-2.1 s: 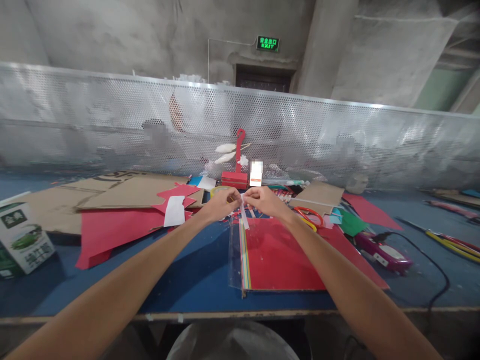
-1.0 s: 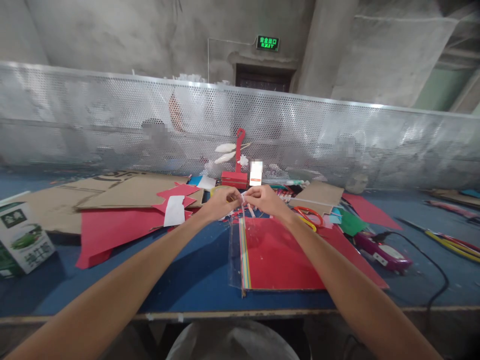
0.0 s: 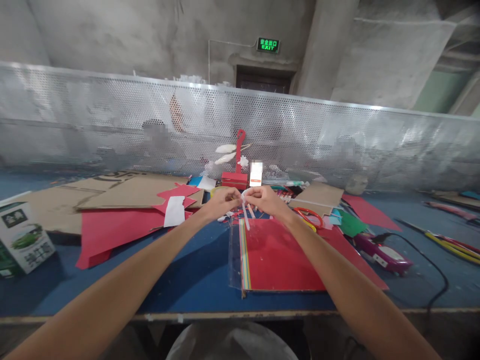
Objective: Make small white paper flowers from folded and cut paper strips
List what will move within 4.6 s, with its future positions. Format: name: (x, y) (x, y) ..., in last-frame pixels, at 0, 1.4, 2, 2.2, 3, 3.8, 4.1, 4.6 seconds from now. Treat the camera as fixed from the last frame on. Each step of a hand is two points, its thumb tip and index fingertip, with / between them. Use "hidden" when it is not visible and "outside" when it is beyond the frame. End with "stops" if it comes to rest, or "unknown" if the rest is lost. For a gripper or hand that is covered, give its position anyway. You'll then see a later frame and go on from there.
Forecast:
white paper strip: (245, 212) (240, 203) (238, 195) (214, 185) (226, 198) (240, 199) (240, 208) (246, 220)
white paper strip: hidden (244, 197) (250, 194) (253, 194) (263, 213) (272, 223) stops
left hand: (245, 201)/(241, 204) (236, 201)/(239, 196) (228, 197)/(231, 197) (215, 187)/(215, 189) (227, 188)/(226, 188) (239, 196)/(237, 196) (242, 207)/(243, 202) (236, 215)/(238, 218)
right hand: (245, 199)/(243, 201) (246, 199)/(247, 198) (253, 198)/(253, 195) (262, 193)/(261, 191) (257, 208)/(265, 213) (245, 200)/(245, 201) (242, 206)/(242, 207) (260, 209)/(257, 207)

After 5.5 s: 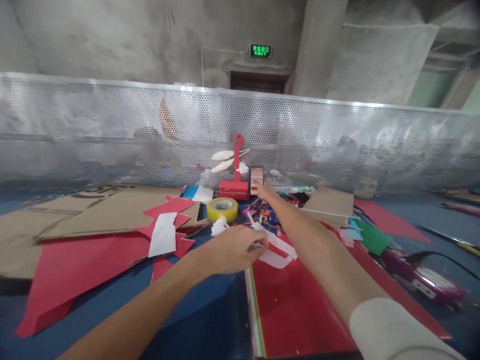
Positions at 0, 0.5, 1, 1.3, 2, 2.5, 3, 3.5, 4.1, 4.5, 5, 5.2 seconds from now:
white paper strip: (272, 258) (267, 246) (249, 227) (247, 225) (250, 230) (250, 228) (254, 229) (252, 226) (255, 225) (248, 229) (241, 227) (241, 227)
left hand: (262, 249)/(262, 254) (257, 238)/(261, 239) (244, 227)/(250, 225) (248, 225)/(248, 223) (245, 228)/(242, 232) (249, 227)/(239, 231) (247, 235)/(241, 236) (248, 236)/(244, 235) (252, 237)/(255, 227) (246, 234)/(258, 231) (247, 217)/(247, 216) (251, 217)/(246, 215)
right hand: (258, 194)/(255, 180) (267, 183)/(263, 183) (246, 232)/(243, 225) (252, 226)/(244, 216) (248, 235)/(244, 224) (253, 230)/(244, 229) (252, 231)/(247, 231) (253, 223)/(252, 224) (256, 213)/(259, 223) (254, 221)/(253, 221) (247, 228)/(243, 211) (245, 229)/(243, 214)

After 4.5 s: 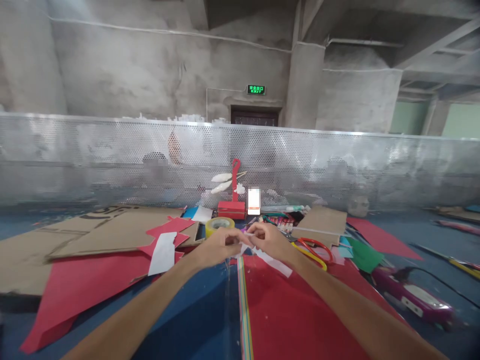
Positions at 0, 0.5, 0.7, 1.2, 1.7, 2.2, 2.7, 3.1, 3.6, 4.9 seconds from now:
white paper strip: (243, 246) (235, 244) (235, 243) (237, 247) (239, 248) (242, 250) (245, 254) (245, 256) (244, 253) (242, 248)
left hand: (240, 251)/(251, 247) (241, 234)/(242, 234) (244, 234)/(241, 233) (240, 235)/(241, 234) (241, 240)/(238, 236) (238, 241)/(239, 237) (237, 243)/(240, 244) (238, 246)/(240, 249) (235, 246)/(237, 248) (238, 244)/(236, 250)
right hand: (249, 238)/(248, 239) (241, 244)/(238, 229) (239, 245)/(238, 231) (242, 244)/(238, 232) (247, 251)/(239, 234) (242, 247)/(242, 240) (243, 249)/(242, 250) (244, 250)/(241, 251) (243, 252)/(243, 246) (241, 243)/(237, 246)

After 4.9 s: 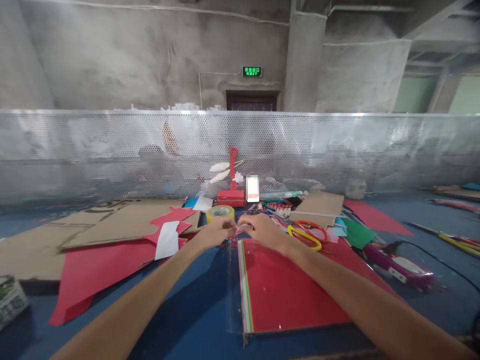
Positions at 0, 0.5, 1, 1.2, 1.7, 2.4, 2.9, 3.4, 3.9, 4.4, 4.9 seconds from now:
right hand: (240, 228)/(236, 230) (241, 238)/(234, 227) (240, 239)/(238, 230) (241, 237)/(237, 229) (241, 230)/(239, 232) (240, 225)/(241, 226) (241, 227)/(239, 228) (242, 225)/(242, 231) (243, 225)/(242, 227) (242, 224)/(243, 229) (240, 223)/(248, 237)

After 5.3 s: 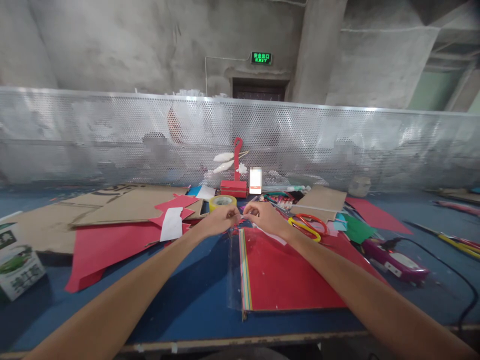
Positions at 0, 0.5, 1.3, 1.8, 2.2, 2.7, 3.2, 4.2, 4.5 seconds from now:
right hand: (243, 216)/(244, 216) (244, 211)/(248, 219) (243, 216)/(243, 217) (245, 213)/(246, 222) (245, 213)/(246, 216) (242, 215)/(243, 217) (242, 211)/(247, 220) (243, 215)/(245, 220) (246, 213)/(248, 225)

